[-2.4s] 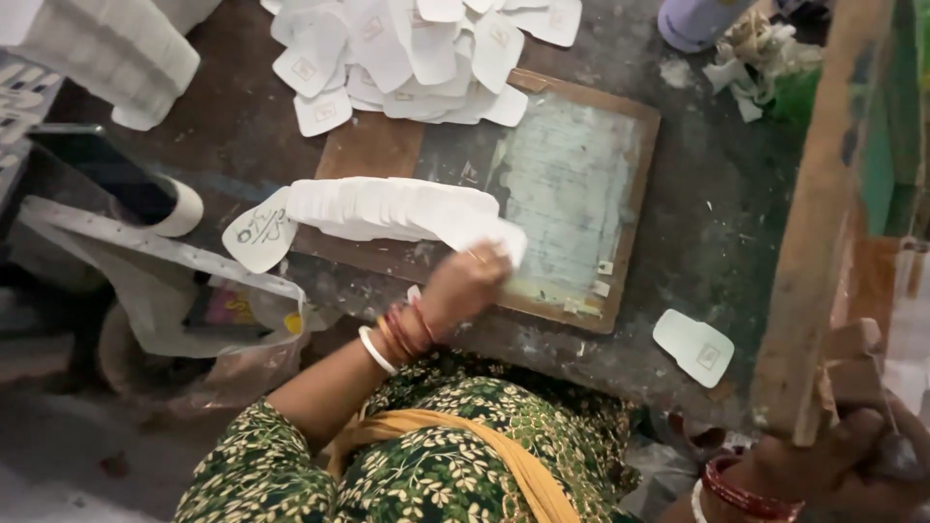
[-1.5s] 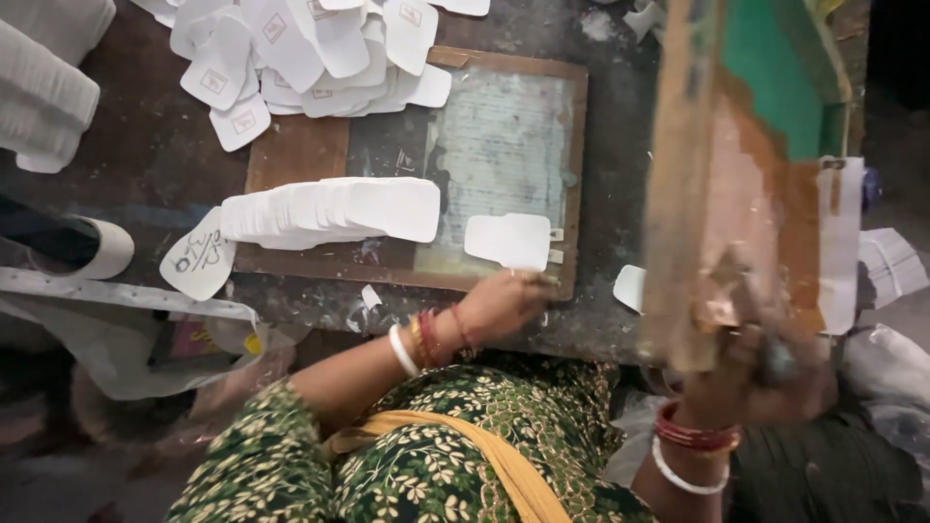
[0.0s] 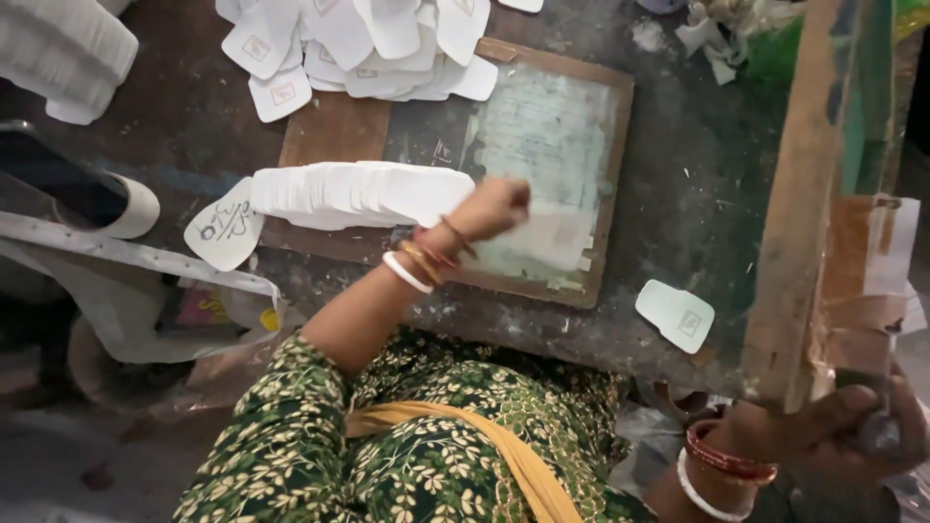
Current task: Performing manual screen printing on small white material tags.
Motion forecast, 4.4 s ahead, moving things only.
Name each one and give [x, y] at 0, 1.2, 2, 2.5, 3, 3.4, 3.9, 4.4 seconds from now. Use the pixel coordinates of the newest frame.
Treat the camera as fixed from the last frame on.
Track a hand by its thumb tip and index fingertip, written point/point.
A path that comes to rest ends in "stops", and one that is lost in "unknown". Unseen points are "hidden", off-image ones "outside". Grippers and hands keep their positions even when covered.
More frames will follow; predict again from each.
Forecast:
wooden screen printing frame: [836, 196] [855, 206] [690, 193] [689, 200] [772, 182] [826, 201] [835, 201] [848, 222]
small ink squeegee: [869, 363] [875, 345] [564, 277] [559, 245] [763, 335] [867, 358] [863, 357] [877, 381]
white fabric tag: [433, 196] [543, 229] [504, 223] [504, 223] [550, 242] [503, 72] hidden hidden
white fabric tag: hidden [437, 194] [437, 194] [437, 194] [437, 194] [437, 194] [437, 194] [507, 237]
left hand: [519, 195]/[514, 186] [563, 272]/[577, 258] [515, 312]/[483, 296] [514, 315]/[487, 295] [537, 251]/[529, 227] [477, 144]/[458, 128] [510, 262]/[521, 238] [522, 274]/[528, 258]
right hand: [864, 390]/[891, 390] [879, 380]/[895, 372] [572, 272]/[578, 264] [561, 269]/[548, 253] [741, 337]/[764, 338] [865, 392]/[879, 388] [872, 397]/[914, 406] [887, 409]/[921, 410]

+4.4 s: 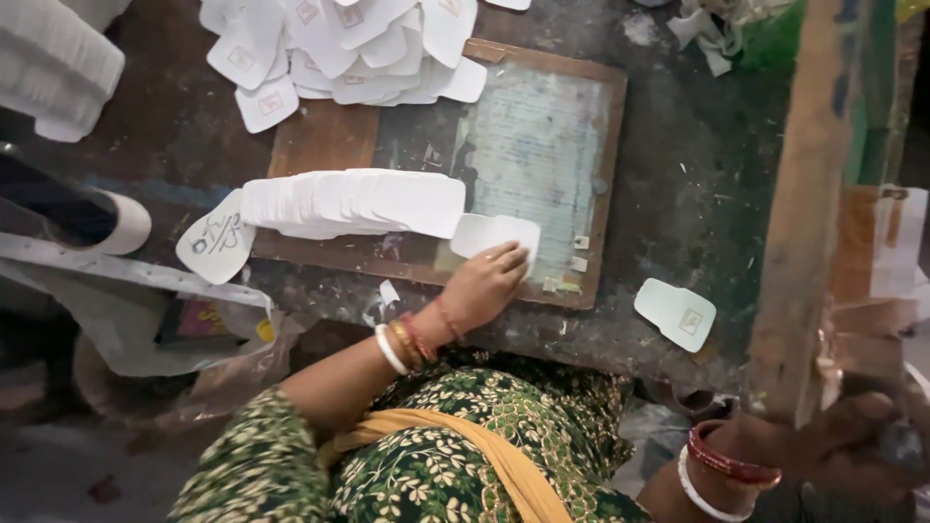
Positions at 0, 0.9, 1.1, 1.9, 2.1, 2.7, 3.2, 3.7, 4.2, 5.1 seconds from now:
wooden screen printing frame: [836, 211] [703, 176] [680, 198] [722, 173] [737, 175] [789, 175] [809, 192] [683, 191] [682, 193] [763, 187]
small ink squeegee: [872, 370] [612, 305] [562, 240] [666, 308] [694, 313] [803, 328] [827, 332] [564, 270] [551, 277] [751, 333]
white fabric tag: [497, 240] [504, 231] [504, 231] [533, 246] [544, 245] hidden hidden hidden hidden hidden
white fabric tag: [424, 203] [424, 203] [424, 203] [424, 203] [424, 203] [512, 232] [538, 236] [496, 229] [496, 229] hidden
left hand: [515, 275]/[520, 259] [535, 312]/[531, 310] [512, 319]/[480, 303] [521, 248]/[509, 225] [515, 206]/[505, 197] [533, 280]/[544, 262] [565, 284]/[572, 272] [513, 307]/[486, 308] [509, 320]/[478, 301] [415, 151]/[403, 139]
right hand: [882, 399]/[917, 398] [617, 310]/[619, 289] [561, 247]/[557, 231] [671, 326]/[682, 317] [702, 339]/[716, 328] [802, 366]/[818, 363] [830, 377]/[847, 368] [573, 280]/[571, 264] [552, 312]/[541, 284] [754, 353]/[775, 341]

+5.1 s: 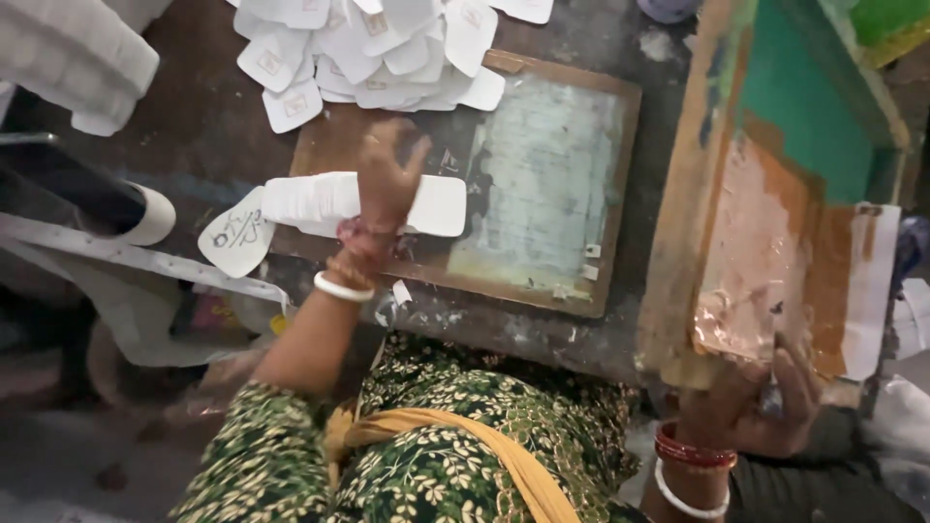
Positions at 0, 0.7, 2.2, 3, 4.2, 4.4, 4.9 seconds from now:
wooden screen printing frame: [777, 196] [811, 199] [735, 195] [805, 199] [694, 192] stops
small ink squeegee: [759, 341] [827, 338] [684, 321] [814, 336] [645, 279] [556, 273] [552, 283]
white fabric tag: [433, 205] [542, 237] [543, 249] [411, 14] [411, 14] [411, 14] hidden
white fabric tag: hidden [435, 204] [435, 204] [508, 236] [501, 225] stops
left hand: [429, 147]/[418, 135] [562, 284]/[579, 266] [534, 266]/[529, 243] [525, 289]/[538, 272] [517, 314]/[486, 299] stops
right hand: [762, 361]/[783, 350] [822, 384]/[847, 373] [691, 338]/[703, 330] [817, 380]/[835, 375] [630, 277]/[645, 276] [566, 270]/[569, 266] [565, 301]/[556, 282]

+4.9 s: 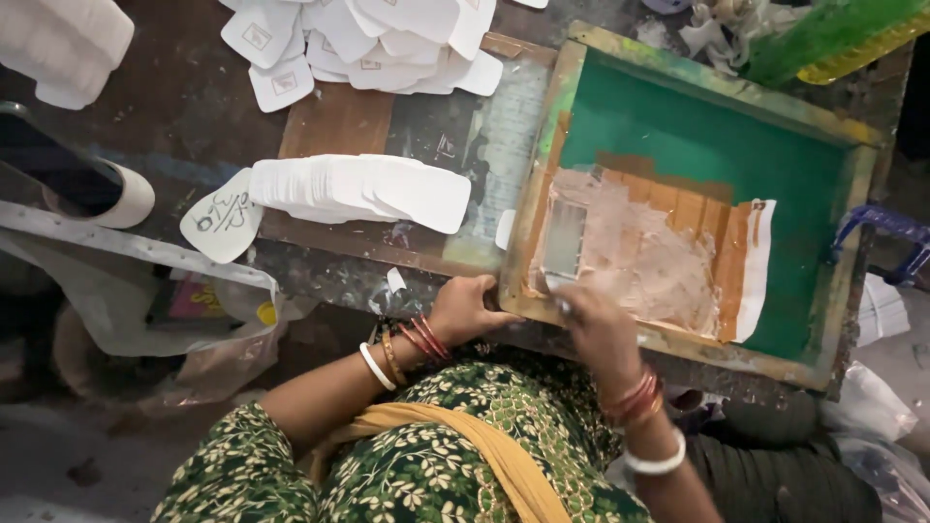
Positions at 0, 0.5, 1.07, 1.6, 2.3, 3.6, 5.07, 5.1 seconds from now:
wooden screen printing frame: [695, 206] [844, 212] [858, 219] [693, 208] [730, 195] [824, 213] [690, 209] [688, 209]
small ink squeegee: [555, 288] [864, 355] [875, 352] [570, 235] [649, 312] [829, 347] [554, 277] [552, 281]
white fabric tag: [504, 228] [546, 245] [543, 237] [365, 30] stops
white fabric tag: [429, 198] [429, 198] [429, 198] [429, 198] [429, 198] [530, 229] [501, 233] [501, 233]
left hand: [520, 321]/[489, 302] [561, 275]/[579, 260] [560, 277]/[576, 270] [514, 320]/[485, 303] [544, 333]/[539, 309] [546, 272]/[554, 256] [510, 324]/[480, 307] [509, 325]/[480, 308]
right hand: [568, 305]/[559, 286] [865, 396]/[880, 394] [880, 394]/[896, 389] [572, 253]/[574, 245] [634, 322]/[647, 319] [837, 386]/[851, 380] [551, 306]/[541, 281] [552, 314]/[541, 288]

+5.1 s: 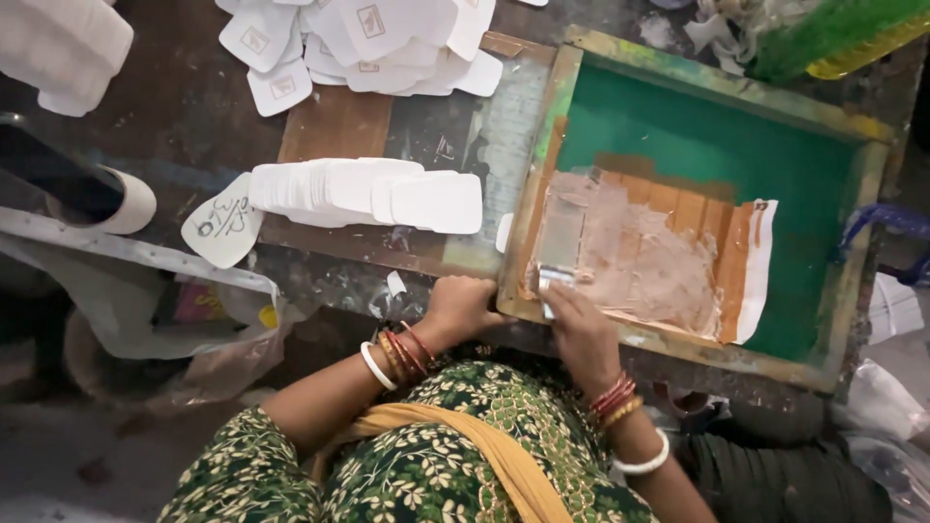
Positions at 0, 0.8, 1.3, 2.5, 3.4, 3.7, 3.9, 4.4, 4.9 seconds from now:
wooden screen printing frame: [695, 206] [849, 196] [845, 209] [721, 191] [695, 212] [691, 200] [702, 198] [768, 192] [810, 192]
small ink squeegee: [557, 280] [877, 374] [863, 365] [598, 280] [576, 201] [556, 278] [596, 295] [730, 341] [826, 346]
white fabric tag: [504, 232] [512, 103] hidden hidden hidden hidden hidden hidden hidden
white fabric tag: [437, 202] [437, 202] [450, 207] [513, 233] [513, 233] [513, 233] [513, 233] [547, 194] [424, 6]
white fabric tag: hidden hidden [421, 202] [421, 202] [421, 202] [421, 202] [421, 202] [421, 202] [509, 236]
left hand: [514, 324]/[484, 307] [478, 146]/[467, 136] [493, 243]/[491, 233] [541, 310]/[542, 302] [518, 320]/[488, 303] [515, 319]/[484, 302] [529, 334]/[499, 315] [513, 172]/[508, 168] [525, 272]/[541, 257]
right hand: [556, 314]/[545, 287] [869, 409]/[891, 404] [876, 409]/[894, 401] [606, 297]/[618, 283] [574, 216]/[572, 202] [555, 299]/[547, 278] [596, 310]/[603, 299] [743, 352]/[754, 346] [823, 387]/[836, 381]

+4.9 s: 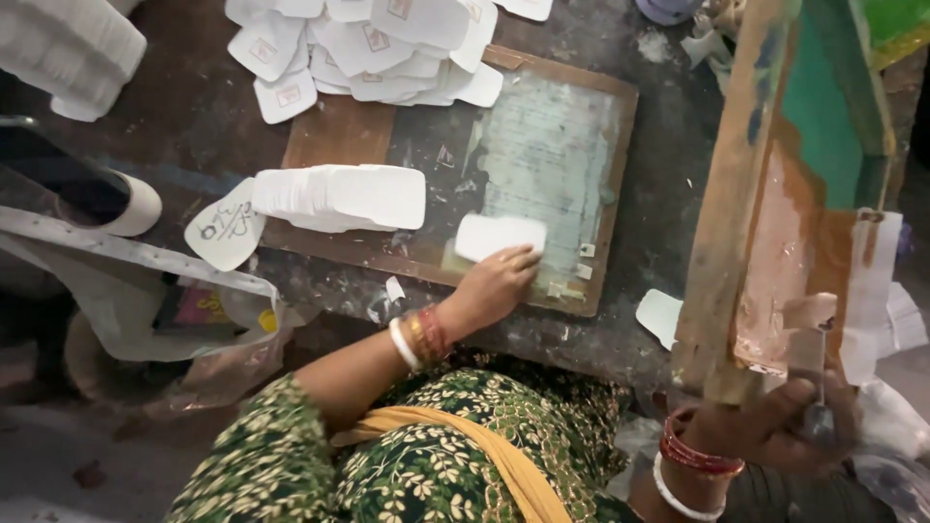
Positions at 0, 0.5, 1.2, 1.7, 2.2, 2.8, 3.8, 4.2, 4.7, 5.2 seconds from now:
wooden screen printing frame: [792, 196] [804, 206] [679, 219] [697, 200] [784, 183] [795, 193] [692, 198] [691, 201] [752, 189] [817, 189]
small ink squeegee: [811, 346] [825, 350] [559, 219] [596, 305] [797, 333] [804, 337] [565, 274] [554, 242] [697, 326] [827, 349]
white fabric tag: [501, 240] [538, 242] [500, 240] [500, 240] [542, 231] [415, 23] hidden hidden hidden hidden
white fabric tag: [382, 196] [382, 196] [382, 196] [382, 196] [382, 196] [504, 238] [501, 224] [501, 224] [540, 241] [553, 242]
left hand: [518, 276]/[534, 261] [558, 288]/[573, 276] [505, 326]/[477, 311] [523, 345]/[516, 325] [505, 196]/[501, 190] [523, 280]/[535, 263] [521, 309]/[495, 307] [502, 314]/[473, 302] [537, 292]/[550, 256] [530, 227]/[528, 217]
right hand: [808, 385]/[821, 381] [826, 394]/[843, 388] [562, 235]/[561, 223] [582, 309]/[592, 297] [796, 376]/[812, 367] [807, 374]/[822, 369] [576, 288]/[581, 273] [554, 267]/[544, 245] [686, 331]/[691, 345] [827, 389]/[842, 389]

